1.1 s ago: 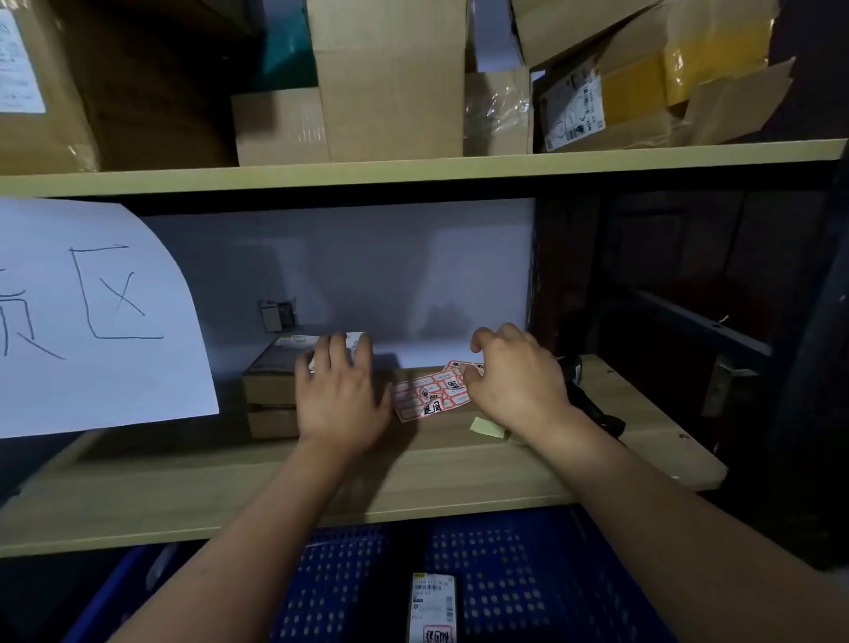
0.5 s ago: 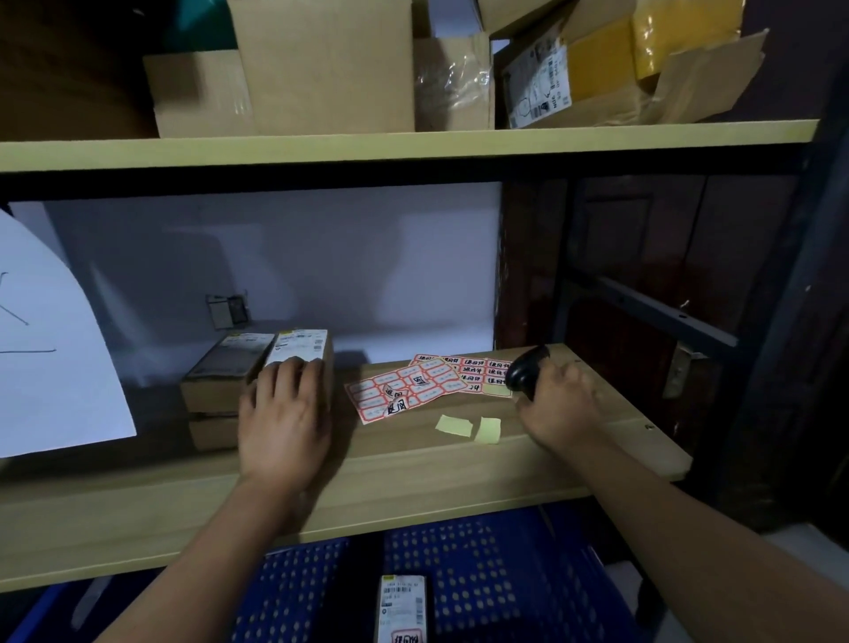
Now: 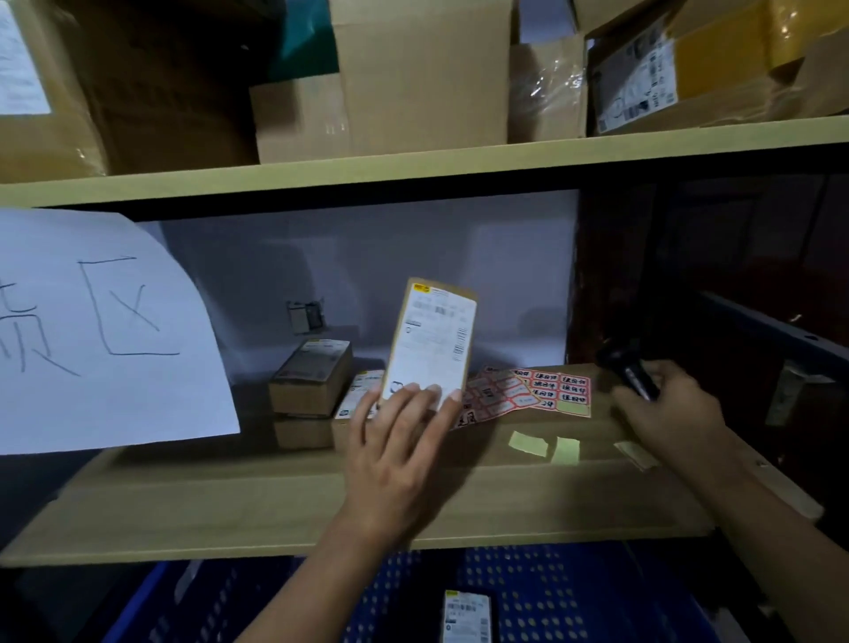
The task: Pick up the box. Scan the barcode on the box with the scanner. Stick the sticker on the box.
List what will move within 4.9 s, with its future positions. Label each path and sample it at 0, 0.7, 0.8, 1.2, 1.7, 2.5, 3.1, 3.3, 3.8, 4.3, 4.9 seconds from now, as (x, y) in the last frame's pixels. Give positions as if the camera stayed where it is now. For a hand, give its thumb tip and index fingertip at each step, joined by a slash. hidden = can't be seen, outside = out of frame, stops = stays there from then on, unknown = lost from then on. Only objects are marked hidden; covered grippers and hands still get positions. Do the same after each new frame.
small cardboard box with white and yellow label: (430, 350) (428, 352) (427, 351) (426, 354) (418, 360) (390, 387) (360, 416) (361, 427) (387, 441) (408, 413) (409, 394)
black handheld barcode scanner: (637, 378) (535, 408) (538, 409) (545, 417) (556, 428) (630, 403) (634, 423) stops
red-bordered sticker with black writing: (467, 420) (467, 420) (467, 420) (467, 420) (467, 420) (467, 420) (467, 420) (467, 417) (475, 422) (414, 418) (416, 413)
left hand: (424, 429)/(439, 393) (429, 440)/(445, 410) (429, 438)/(445, 408) (430, 445)/(445, 409) (413, 442)/(436, 415) (414, 454)/(402, 416) (379, 492)/(371, 445) (380, 512)/(372, 465) (405, 528)/(397, 476) (419, 500)/(429, 457) (408, 476)/(421, 432)
right hand: (621, 385)/(630, 386) (503, 356)/(509, 410) (503, 354)/(511, 411) (507, 358)/(511, 415) (514, 370)/(524, 410) (614, 419)/(639, 382) (500, 402)/(496, 392) (473, 422)/(467, 408) (483, 425)/(487, 423) (423, 423)/(429, 412) (410, 416)/(461, 354)

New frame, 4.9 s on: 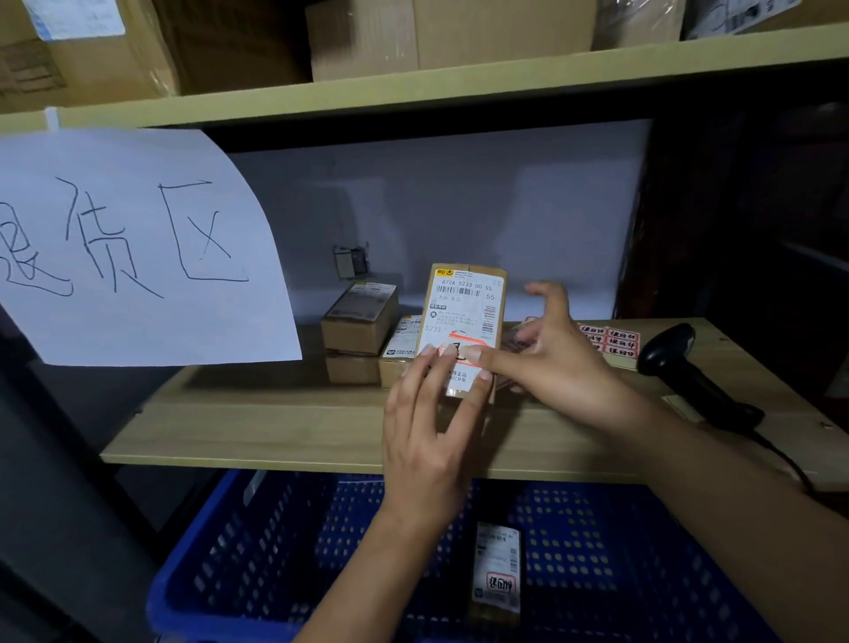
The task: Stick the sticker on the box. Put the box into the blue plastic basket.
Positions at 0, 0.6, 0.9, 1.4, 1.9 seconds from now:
small cardboard box with white and yellow label: (462, 331) (463, 343) (474, 354) (529, 539) (501, 545)
red-bordered sticker with black writing: (470, 349) (478, 364) (483, 374) (521, 539) hidden
left hand: (456, 410)/(473, 368) (493, 415)/(447, 349) (504, 419)/(457, 357) outside/(504, 544) (490, 586)/(494, 532)
right hand: (464, 352)/(515, 296) (478, 365)/(498, 309) (487, 391)/(510, 325) (561, 549)/(576, 442) (624, 509)/(606, 489)

